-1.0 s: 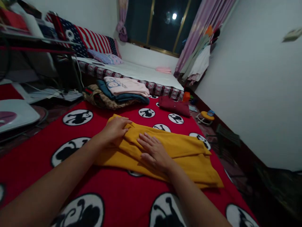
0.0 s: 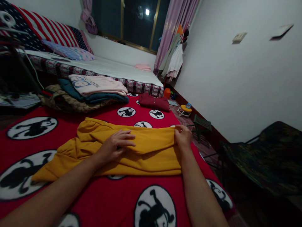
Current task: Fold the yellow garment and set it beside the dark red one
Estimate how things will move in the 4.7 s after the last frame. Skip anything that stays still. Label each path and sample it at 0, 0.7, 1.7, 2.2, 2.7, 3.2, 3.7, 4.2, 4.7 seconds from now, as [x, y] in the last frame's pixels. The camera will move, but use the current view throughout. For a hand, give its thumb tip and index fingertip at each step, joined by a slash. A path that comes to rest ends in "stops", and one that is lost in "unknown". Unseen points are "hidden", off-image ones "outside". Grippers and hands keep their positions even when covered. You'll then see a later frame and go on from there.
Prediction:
yellow garment: [120, 151] [126, 151] [137, 152] [91, 152] [97, 149] [128, 145] stops
left hand: [127, 147]/[135, 146] [132, 159]/[139, 148] [135, 156]/[139, 147] outside/[42, 71] [106, 125]/[110, 120] [128, 148]/[133, 138] [115, 157]/[121, 152] [100, 124]/[102, 119] [113, 125]/[108, 113]
right hand: [177, 130]/[176, 127] [157, 139]/[158, 131] [172, 137]/[174, 137] [90, 116]/[95, 114] [125, 133]/[135, 123] [147, 132]/[154, 125] [131, 169]/[129, 156] [117, 133]/[112, 125] [115, 118]/[114, 116]

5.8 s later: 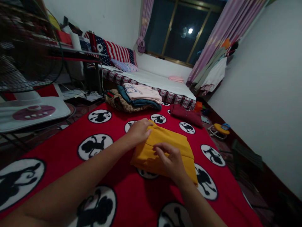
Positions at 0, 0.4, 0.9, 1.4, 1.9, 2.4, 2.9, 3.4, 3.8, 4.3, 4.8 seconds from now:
yellow garment: [165, 151] [164, 153] [164, 153] [164, 153] [161, 152] [162, 152] [156, 143] [174, 154] [170, 154] [176, 135] [176, 140]
left hand: [150, 132]/[154, 129] [164, 149]/[162, 135] [154, 135]/[154, 127] [152, 134]/[153, 126] [144, 130]/[144, 121] [148, 135]/[144, 122] [155, 132]/[151, 133] [168, 132]/[169, 129] [156, 137]/[153, 129] [160, 125]/[156, 116] [165, 151]/[163, 150]
right hand: [156, 149]/[152, 149] [171, 142]/[171, 136] [175, 142]/[174, 137] [183, 142]/[187, 138] [152, 138]/[151, 123] [154, 135]/[154, 129] [162, 123]/[163, 116] [199, 144]/[200, 140] [193, 148]/[195, 147] [195, 140]/[203, 135] [190, 151]/[190, 161]

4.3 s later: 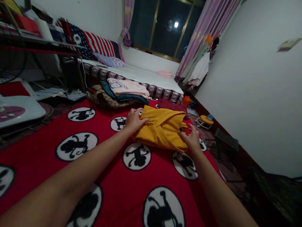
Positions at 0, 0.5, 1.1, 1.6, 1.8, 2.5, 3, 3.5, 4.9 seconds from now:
yellow garment: [161, 127] [162, 132] [160, 131] [160, 117] [160, 107] [176, 106] [175, 98] [173, 106] [173, 106]
left hand: [146, 120]/[142, 111] [151, 144]/[150, 143] [148, 129]/[148, 124] [141, 122]/[142, 120] [141, 123]/[142, 120] [144, 130]/[146, 126] [143, 131]/[148, 131] [144, 132]/[147, 132] [145, 130]/[147, 131]
right hand: [179, 131]/[187, 126] [175, 142]/[176, 151] [167, 134]/[178, 124] [169, 101]/[169, 97] [167, 89]/[167, 86] [166, 103]/[172, 103] [173, 96]/[173, 96] [163, 107]/[169, 103] [160, 127]/[164, 123]

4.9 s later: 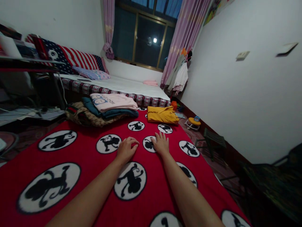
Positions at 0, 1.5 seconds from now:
right hand: [152, 138]/[156, 133] [153, 144]/[153, 139]

